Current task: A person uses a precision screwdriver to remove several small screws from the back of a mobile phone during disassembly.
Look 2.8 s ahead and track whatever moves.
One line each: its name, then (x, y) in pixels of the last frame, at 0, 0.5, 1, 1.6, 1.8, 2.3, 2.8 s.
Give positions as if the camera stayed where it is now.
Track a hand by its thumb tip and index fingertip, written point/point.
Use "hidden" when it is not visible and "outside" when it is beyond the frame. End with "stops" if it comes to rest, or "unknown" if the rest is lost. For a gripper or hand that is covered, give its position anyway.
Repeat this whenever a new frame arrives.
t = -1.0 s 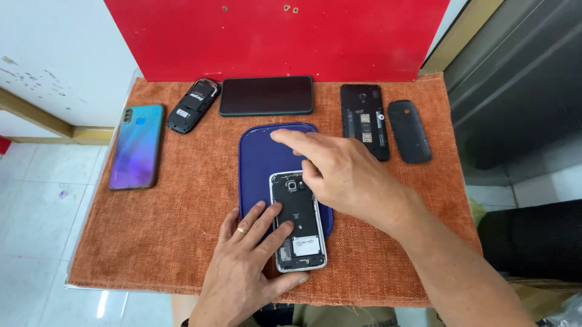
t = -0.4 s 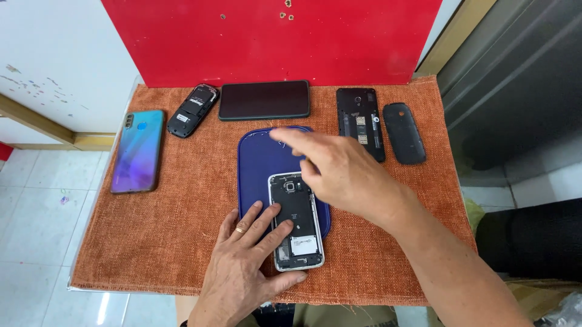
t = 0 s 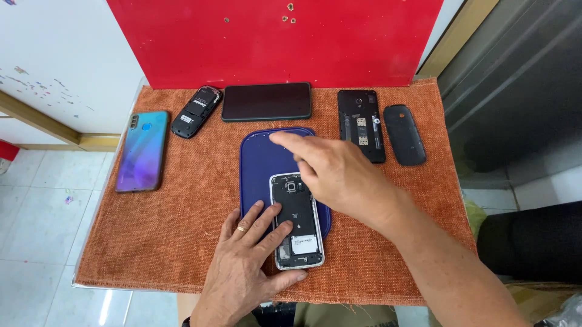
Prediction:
precision screwdriver: hidden hidden (309, 150) (311, 180) stops
right hand: (299, 162)/(271, 135) (299, 155)/(281, 128) (310, 151)/(287, 128) (297, 149)/(291, 126) (302, 153)/(290, 131) (307, 149)/(293, 127) (306, 152)/(282, 127)

